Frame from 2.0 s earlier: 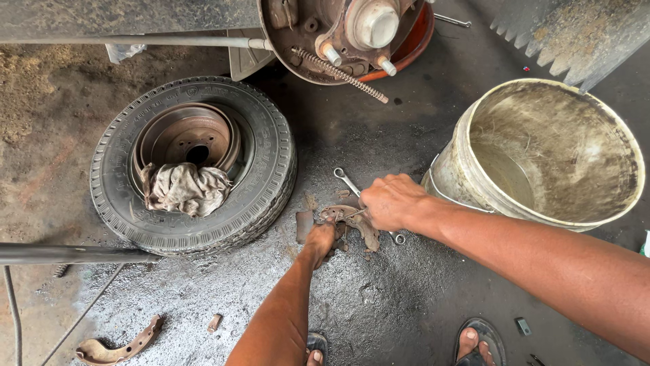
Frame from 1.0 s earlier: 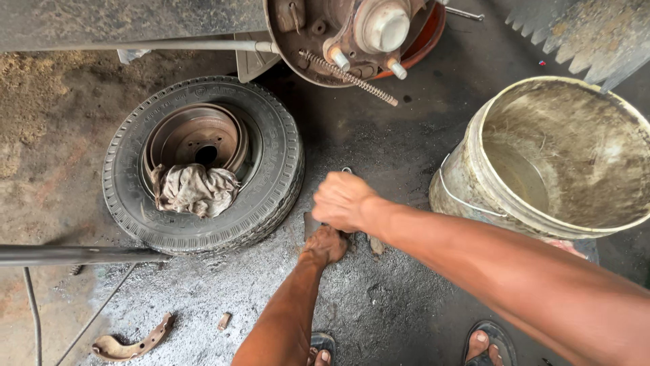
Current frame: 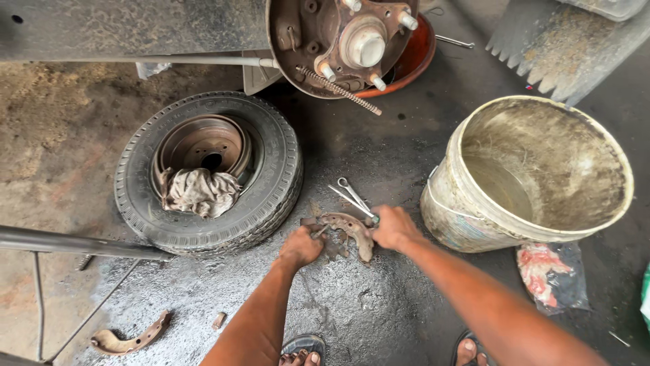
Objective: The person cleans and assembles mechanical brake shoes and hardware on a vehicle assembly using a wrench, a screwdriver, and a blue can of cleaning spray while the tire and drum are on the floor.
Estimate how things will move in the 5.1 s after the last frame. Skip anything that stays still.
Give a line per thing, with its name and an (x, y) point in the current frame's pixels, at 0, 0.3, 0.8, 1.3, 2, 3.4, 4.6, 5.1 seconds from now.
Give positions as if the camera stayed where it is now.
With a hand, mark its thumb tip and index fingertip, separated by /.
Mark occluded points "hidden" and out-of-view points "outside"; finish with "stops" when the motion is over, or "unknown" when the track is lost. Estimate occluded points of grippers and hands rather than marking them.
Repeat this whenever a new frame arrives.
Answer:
rusty curved brake shoe: (350, 226) (345, 224) (348, 223) (357, 213) (352, 230) (363, 203) (356, 199) (267, 259)
green-handled screwdriver: (355, 204) (339, 210) (341, 208) (344, 193) (329, 187) (362, 182) (364, 174) (359, 188)
left hand: (324, 235)/(315, 231) (311, 231)/(307, 225) (337, 224)/(329, 222) (343, 205)/(345, 197) (343, 208)/(341, 201) (294, 227)/(304, 227) (333, 194)/(329, 218) (307, 208)/(293, 216)
right hand: (368, 231)/(371, 226) (358, 230)/(355, 217) (359, 226)/(358, 214) (368, 216)/(369, 209) (366, 227)/(364, 223) (375, 210)/(380, 196) (363, 201)/(369, 198) (372, 211)/(377, 204)

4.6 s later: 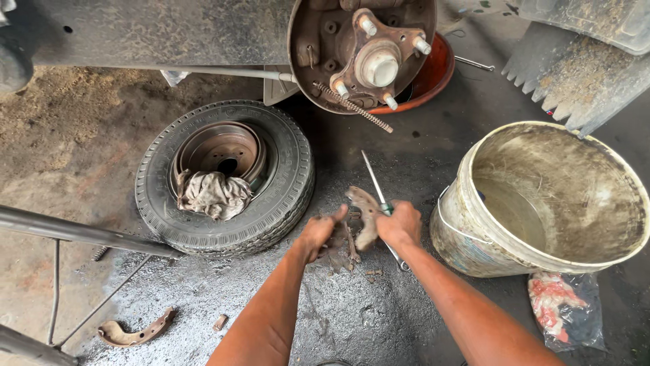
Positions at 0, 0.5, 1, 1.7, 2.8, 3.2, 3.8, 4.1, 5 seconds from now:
rusty curved brake shoe: (368, 213) (277, 265) hidden hidden hidden hidden hidden hidden hidden
green-handled screwdriver: (378, 189) (373, 203) (389, 195) (407, 290) stops
small blue can: (474, 196) (474, 196) (474, 196) hidden hidden hidden (508, 169) (479, 159) (386, 221)
small rusty brake hardware pieces: (348, 244) (348, 244) (348, 244) (421, 236) (348, 246) (354, 249) (358, 220) (356, 220) (354, 190)
left hand: (346, 206)/(340, 230) (319, 218)/(305, 224) (337, 221)/(324, 226) (422, 241)/(428, 240) (351, 229)/(327, 226) (353, 236)/(335, 236) (358, 202)/(358, 203) (353, 198)/(364, 204) (361, 185)/(369, 194)
right hand: (375, 215)/(381, 213) (383, 226)/(389, 219) (391, 222)/(405, 222) (447, 196)/(443, 195) (461, 216)/(466, 214) (467, 198)/(472, 193) (507, 169)/(514, 150) (484, 160)/(502, 141) (373, 213)/(379, 197)

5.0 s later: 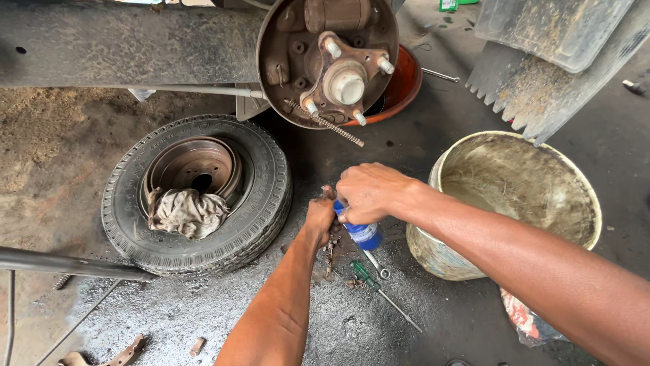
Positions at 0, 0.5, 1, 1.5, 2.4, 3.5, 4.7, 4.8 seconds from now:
small blue can: (360, 228) (367, 228) (379, 225) (384, 225) (392, 224) (394, 234) stops
small rusty brake hardware pieces: (329, 198) (328, 208) (328, 211) (332, 221) (338, 225) (336, 225) (336, 232) (336, 235)
left hand: (336, 193)/(345, 201) (332, 200)/(336, 206) (325, 197)/(339, 213) (335, 200)/(346, 217) (342, 215)/(348, 217) (332, 216)/(341, 214) (340, 212)/(344, 217) (338, 212)/(343, 221)
right hand: (347, 221)/(352, 205) (353, 216)/(358, 204) (365, 211)/(366, 202) (368, 209)/(368, 199) (368, 209)/(371, 200) (365, 216)/(368, 209) (360, 215)/(361, 207) (360, 215)/(362, 207)

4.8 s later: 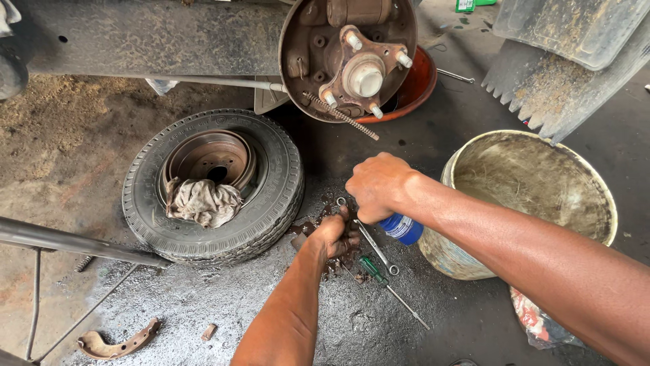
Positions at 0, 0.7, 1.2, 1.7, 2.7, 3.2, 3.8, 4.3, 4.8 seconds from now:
small blue can: (402, 226) (399, 230) (405, 228) (406, 227) (404, 228) (403, 223) (397, 217) (402, 211) (397, 192)
right hand: (372, 209)/(374, 202) (365, 214)/(371, 206) (378, 226)/(376, 210) (379, 227)/(376, 212) (375, 233)/(373, 216) (376, 228)/(374, 211) (379, 221)/(376, 206) (380, 213)/(378, 200) (388, 183)/(403, 169)

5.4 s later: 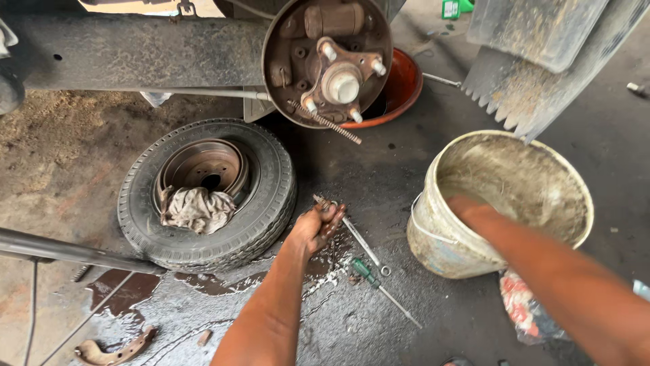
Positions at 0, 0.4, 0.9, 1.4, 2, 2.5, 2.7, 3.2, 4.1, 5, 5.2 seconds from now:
small blue can: (406, 179) (425, 173) (450, 165) (386, 221) (362, 212) (369, 217) (372, 219) (377, 224) stops
small rusty brake hardware pieces: (325, 211) (320, 214) (329, 218) (327, 214) (327, 217) (319, 211) (311, 199) (273, 149) (225, 120) (320, 202) (333, 219)
left hand: (332, 206)/(336, 205) (325, 207)/(331, 209) (336, 217)/(340, 206) (328, 219)/(340, 209) (330, 207)/(338, 212) (325, 184)/(322, 207) (316, 170)/(319, 190) (134, 164)/(109, 128) (165, 166)/(140, 91) (299, 171)/(325, 180) (321, 185)/(341, 188)
right hand: (451, 224)/(451, 227) (437, 205)/(437, 202) (443, 160)/(455, 147) (354, 211)/(366, 197) (364, 218)/(376, 212) (367, 231)/(365, 203) (322, 214)/(325, 196) (276, 158)/(286, 156) (216, 130)/(225, 141) (313, 182)/(310, 195) (328, 197)/(318, 206)

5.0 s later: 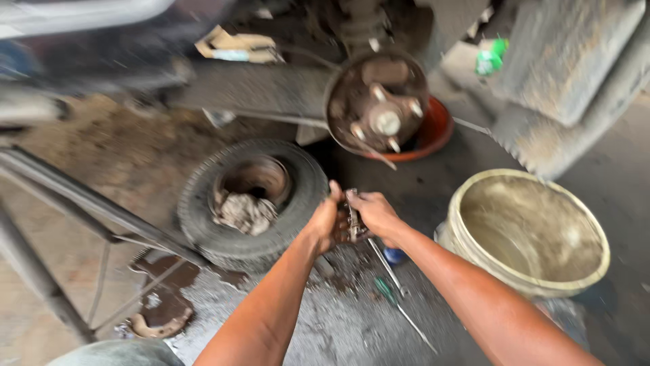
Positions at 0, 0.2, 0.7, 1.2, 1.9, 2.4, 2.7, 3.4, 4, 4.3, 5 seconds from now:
small rusty brake hardware pieces: (351, 216) (360, 233) (352, 236) (350, 232) (348, 234) (345, 221) (346, 227) (348, 232) (346, 230) (338, 234) (342, 235)
left hand: (335, 186)/(356, 197) (352, 201)/(370, 206) (337, 214)/(354, 219) (349, 222)/(356, 218) (340, 218)/(355, 226) (335, 207)/(351, 214) (332, 205)/(354, 218) (341, 209)/(364, 223) (338, 211)/(360, 218) (332, 210)/(345, 220) (337, 221)/(345, 220)
right hand: (349, 197)/(343, 208) (358, 212)/(348, 219) (347, 222)/(343, 230) (353, 228)/(348, 232) (353, 221)/(347, 237) (343, 219)/(341, 233) (344, 222)/(339, 230) (354, 215)/(344, 228) (348, 217)/(342, 235) (342, 227)/(337, 238) (350, 233)/(346, 241)

